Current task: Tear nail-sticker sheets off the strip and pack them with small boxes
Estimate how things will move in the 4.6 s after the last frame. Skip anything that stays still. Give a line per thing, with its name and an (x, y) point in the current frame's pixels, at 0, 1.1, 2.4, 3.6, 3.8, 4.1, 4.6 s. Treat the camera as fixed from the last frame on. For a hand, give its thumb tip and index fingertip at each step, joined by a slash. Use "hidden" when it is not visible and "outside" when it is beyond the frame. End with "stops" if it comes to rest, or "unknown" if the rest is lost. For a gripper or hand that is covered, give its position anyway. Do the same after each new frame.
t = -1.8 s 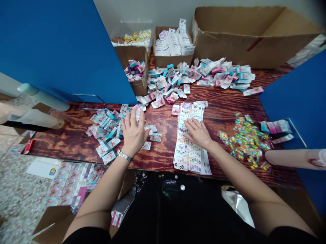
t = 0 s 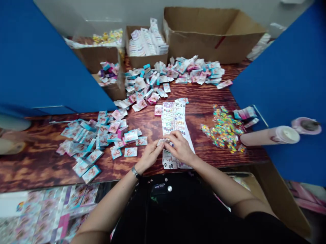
nail-sticker sheet: (164, 141) (204, 124) (202, 120) (168, 135) hidden hidden hidden
small pink box: (158, 110) (158, 110) (157, 110) (163, 140) stops
left hand: (166, 143)/(168, 146) (171, 149)/(171, 146) (160, 113)/(154, 110) (168, 145)/(167, 131) (168, 145)/(166, 131) (168, 144)/(166, 130) (170, 146)/(168, 132)
right hand: (165, 144)/(163, 139) (205, 123)/(205, 123) (202, 120)/(203, 119) (174, 140)/(168, 142) (172, 140)/(166, 141) (170, 142)/(163, 139) (173, 142)/(164, 139)

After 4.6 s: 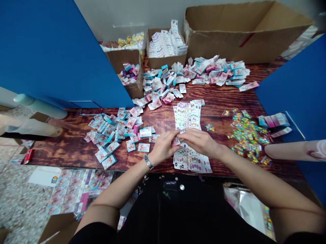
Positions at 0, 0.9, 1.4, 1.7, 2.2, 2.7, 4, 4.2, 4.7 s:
small pink box: (176, 141) (179, 136) (173, 138) (176, 140) (176, 138) (176, 139) (138, 128) stops
nail-sticker sheet: (181, 120) (181, 120) (181, 120) (181, 120) (181, 120) (181, 120) (172, 147) (178, 143) (170, 139)
left hand: (182, 146)/(181, 131) (179, 143)/(180, 129) (178, 142)/(175, 128) (180, 144)/(179, 136) (177, 143)/(176, 129) (176, 142)/(174, 126) (173, 136)/(176, 138) (172, 135)/(177, 137) (176, 149)/(177, 138)
right hand: (186, 142)/(177, 138) (180, 137)/(182, 132) (183, 141)/(176, 137) (181, 138)/(179, 129) (178, 137)/(177, 132) (179, 137)/(175, 134) (182, 157)/(175, 156) (186, 140)/(182, 137) (177, 148)/(169, 145)

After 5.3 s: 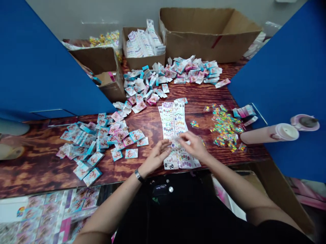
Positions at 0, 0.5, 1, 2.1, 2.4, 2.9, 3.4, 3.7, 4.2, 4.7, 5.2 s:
nail-sticker sheet: (176, 141) (204, 138) (202, 145) (189, 142) (178, 130) (160, 138) hidden hidden hidden hidden hidden
small blue and white box: hidden hidden hidden (145, 122) (151, 122) (156, 139) (158, 141) (159, 142) (161, 144) (163, 142) (164, 140)
small colorful packet: (198, 140) (198, 140) (199, 139) hidden hidden hidden (160, 139) hidden hidden hidden hidden
left hand: (172, 149)/(171, 142) (169, 149)/(170, 145) (166, 137)/(168, 133) (141, 119)/(147, 117) (148, 129)/(150, 119) (157, 144)/(158, 135) (163, 146)/(161, 136) (163, 145)/(162, 135) (168, 148)/(166, 136) (165, 147)/(166, 139) (162, 145)/(165, 137)
right hand: (180, 139)/(178, 138) (204, 139)/(206, 140) (202, 145)/(204, 142) (188, 144)/(187, 140) (181, 137)/(180, 128) (169, 139)/(162, 139) (169, 140)/(162, 140) (169, 145)/(157, 140) (168, 142)/(161, 140) (168, 142)/(167, 129) (167, 138)/(165, 132)

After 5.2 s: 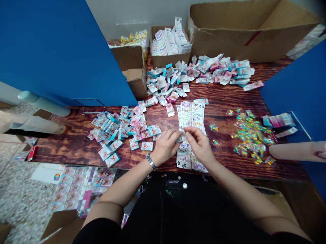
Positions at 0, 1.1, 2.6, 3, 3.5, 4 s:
small blue and white box: (182, 137) (180, 137) (159, 137) stops
nail-sticker sheet: (185, 118) (185, 118) (184, 138) (180, 142) (181, 135) (178, 138)
left hand: (179, 142)/(183, 134) (180, 140)/(179, 124) (188, 151)/(190, 153) (179, 138)/(179, 136) (182, 143)/(182, 142) (181, 145)/(182, 138)
right hand: (186, 135)/(184, 130) (184, 139)/(183, 131) (186, 135)/(183, 133) (189, 145)/(182, 142) (190, 129)/(184, 124) (184, 142)/(179, 138)

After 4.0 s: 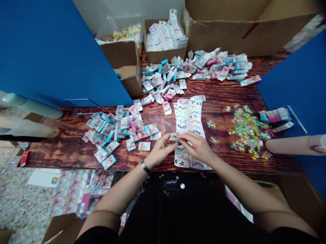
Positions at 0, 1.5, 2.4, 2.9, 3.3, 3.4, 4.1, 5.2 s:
nail-sticker sheet: (175, 138) (211, 141) (201, 133) (179, 136) (178, 138) (177, 138) hidden hidden
small blue and white box: (148, 100) (147, 100) (161, 115) (169, 132) (170, 139) (170, 140) (173, 139) (178, 138)
small colorful packet: (213, 140) hidden hidden (176, 136) (177, 137) (177, 138) hidden hidden
left hand: (178, 145)/(179, 137) (146, 106)/(142, 103) (163, 109)/(162, 107) (167, 123)/(170, 123) (173, 143)/(174, 135) (173, 148)/(177, 139) (175, 144)/(175, 134) (177, 146)/(178, 132)
right hand: (181, 141)/(175, 137) (213, 142)/(212, 141) (203, 136)/(202, 132) (183, 139)/(177, 137) (183, 139)/(177, 137) (183, 139)/(178, 138) (183, 147)/(173, 144) (181, 138)/(183, 132)

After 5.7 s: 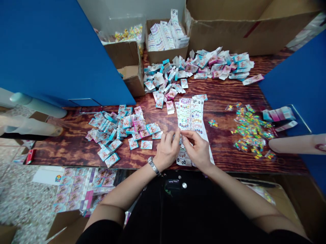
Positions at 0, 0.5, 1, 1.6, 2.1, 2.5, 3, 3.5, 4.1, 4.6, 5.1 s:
small blue and white box: (180, 138) (163, 127) (150, 119) stops
nail-sticker sheet: (184, 117) (184, 117) (184, 132) (182, 140) (175, 134) (182, 138) (217, 123) (214, 128) (207, 125) (188, 132) hidden
small pink box: (170, 107) (170, 107) (170, 107) (170, 107) (170, 107) (170, 107) (170, 107) (171, 105) (183, 121) (180, 135) (179, 137)
small colorful packet: (213, 123) (213, 123) (213, 123) (213, 123) (213, 123) (213, 123) (212, 123) (212, 122) (200, 126) (186, 131) (186, 132)
left hand: (178, 143)/(180, 128) (164, 137)/(166, 122) (179, 148)/(178, 138) (176, 134)/(182, 137) (180, 150)/(181, 137) (183, 143)/(184, 146) (185, 145)/(186, 142) (171, 116)/(177, 109) (181, 127)/(183, 116) (182, 140)/(184, 129) (185, 140)/(182, 130)
right hand: (184, 138)/(181, 133) (186, 139)/(182, 129) (184, 132)/(182, 127) (193, 137)/(187, 132) (183, 146)/(176, 140) (186, 141)/(182, 134) (218, 125)/(217, 124) (214, 128)/(213, 124) (205, 130)/(203, 123) (191, 137)/(184, 137) (189, 139)/(181, 137)

